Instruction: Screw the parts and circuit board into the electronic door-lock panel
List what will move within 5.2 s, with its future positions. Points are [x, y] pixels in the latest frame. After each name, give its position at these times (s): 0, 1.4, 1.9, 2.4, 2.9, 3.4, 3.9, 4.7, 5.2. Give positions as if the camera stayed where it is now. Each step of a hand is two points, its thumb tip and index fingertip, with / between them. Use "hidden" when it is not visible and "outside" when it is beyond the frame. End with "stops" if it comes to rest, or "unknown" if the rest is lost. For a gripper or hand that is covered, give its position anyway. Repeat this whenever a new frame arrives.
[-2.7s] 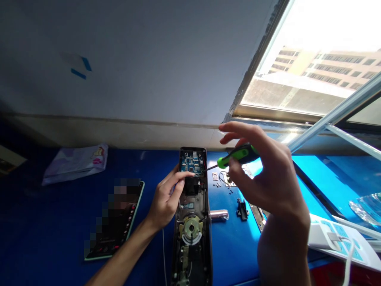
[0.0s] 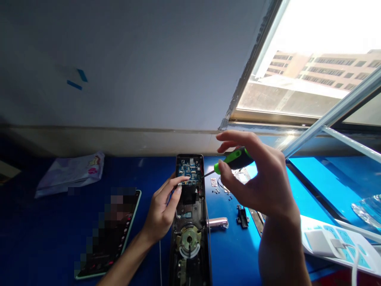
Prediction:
green and black screwdriver: [226, 164] [276, 170] [276, 168] [248, 143] [186, 157] [184, 161] [199, 176] [192, 166] [186, 171]
left hand: [180, 188]/[188, 180] [224, 185]/[229, 194] [226, 182]/[227, 191] [176, 184]/[178, 166] [178, 193]/[182, 175] [178, 192]/[182, 177] [181, 192]/[181, 176] [182, 194]/[177, 172] [183, 195]/[178, 173]
right hand: [219, 164]/[215, 143] [271, 168]/[259, 148] [270, 166]/[260, 146] [234, 147]/[261, 118] [180, 166]/[180, 138] [173, 166]/[178, 147] [182, 170]/[196, 170] [184, 160]/[178, 145] [185, 163]/[165, 135]

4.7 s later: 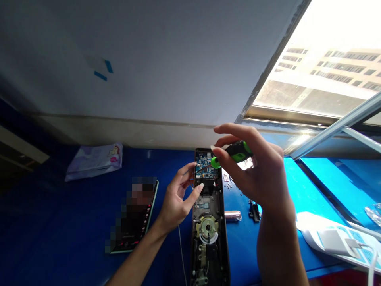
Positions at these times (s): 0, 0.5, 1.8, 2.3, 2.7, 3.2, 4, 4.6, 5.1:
green and black screwdriver: [227, 157] [223, 161] [227, 163] [230, 163] [232, 163] [233, 163] [246, 156] [276, 155] [291, 165]
left hand: [202, 185]/[196, 164] [202, 186]/[197, 165] [202, 186]/[198, 167] [202, 185]/[196, 165] [201, 184]/[197, 165] [200, 183]/[198, 166] [199, 182]/[197, 168] [201, 183]/[204, 180] [235, 176]/[234, 183]
right hand: [218, 151]/[213, 136] [219, 154]/[206, 126] [221, 153]/[218, 145] [226, 159]/[213, 142] [227, 160]/[216, 142] [227, 165]/[219, 140] [241, 160]/[239, 137] [268, 159]/[287, 123] [286, 166]/[278, 138]

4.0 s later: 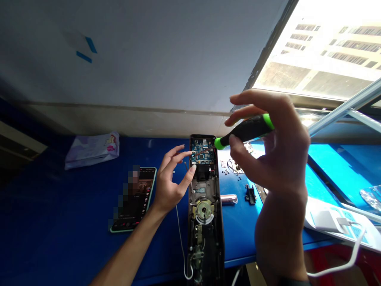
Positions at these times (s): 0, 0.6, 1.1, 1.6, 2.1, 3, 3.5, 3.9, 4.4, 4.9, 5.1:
green and black screwdriver: [236, 136] [267, 133] [287, 148] [285, 149] [281, 138] [246, 109] [240, 112] [244, 117] stops
left hand: [193, 168]/[192, 154] [196, 168]/[198, 166] [231, 162]/[230, 169] [229, 164]/[232, 170] [222, 143]/[227, 138] [205, 151]/[206, 135] [205, 155]/[210, 143] [203, 151]/[209, 141] [204, 152]/[209, 140] [203, 151]/[208, 136] [203, 152]/[207, 132]
right hand: [232, 141]/[226, 112] [260, 139]/[279, 93] [282, 150]/[275, 120] [281, 150]/[272, 126] [274, 139]/[275, 113] [236, 113]/[252, 89] [233, 117]/[247, 91] [232, 110]/[242, 110] [238, 110]/[248, 111] [239, 109]/[235, 101] [249, 112]/[236, 93]

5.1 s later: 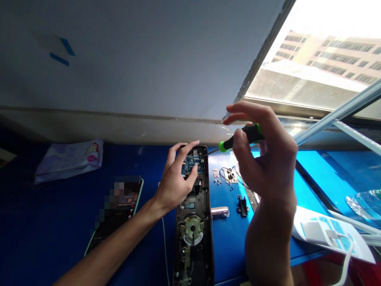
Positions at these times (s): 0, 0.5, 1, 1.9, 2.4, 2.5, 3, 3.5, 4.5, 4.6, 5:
green and black screwdriver: [233, 141] [234, 143] [235, 140] [241, 144] [241, 143] [241, 142] [244, 142] stops
right hand: [239, 132]/[224, 113] [236, 132]/[224, 111] [233, 135]/[223, 112] [239, 136]/[231, 107] [240, 133]/[231, 111] [239, 134]/[230, 114] [244, 135]/[236, 110] [243, 135]/[233, 118] [239, 137]/[234, 124] [237, 133]/[234, 129] [236, 136]/[234, 124]

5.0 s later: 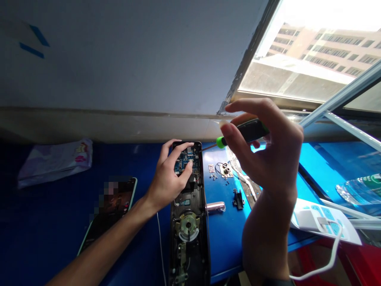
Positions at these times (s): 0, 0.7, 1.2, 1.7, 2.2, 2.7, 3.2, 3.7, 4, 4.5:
green and black screwdriver: [233, 136] [235, 131] [248, 130] [264, 130] [268, 150] [272, 156] [273, 148] [223, 117] [204, 119] [187, 118]
left hand: [190, 160]/[192, 145] [190, 158]/[190, 143] [193, 160]/[195, 155] [193, 161]/[197, 161] [217, 161]/[215, 167] [219, 167]/[218, 174] [212, 153]/[215, 151] [182, 154]/[179, 137] [178, 159]/[175, 140] [177, 163]/[178, 148]
right hand: [226, 128]/[223, 115] [230, 133]/[229, 107] [244, 122]/[247, 109] [259, 122]/[267, 96] [262, 147]/[255, 131] [268, 154]/[259, 141] [265, 148]/[263, 128] [218, 119]/[248, 84] [200, 122]/[231, 85] [183, 127]/[194, 92]

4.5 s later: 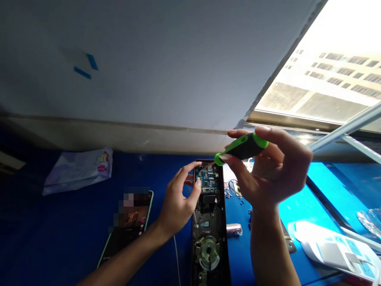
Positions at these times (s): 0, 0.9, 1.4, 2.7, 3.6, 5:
green and black screwdriver: [236, 150] [232, 155] [234, 160] [232, 151] [233, 158] [237, 164]
right hand: [224, 155]/[255, 133] [218, 158]/[248, 142] [219, 157]/[253, 146] [215, 154]/[251, 135] [214, 150]/[244, 140] [229, 160]/[225, 150]

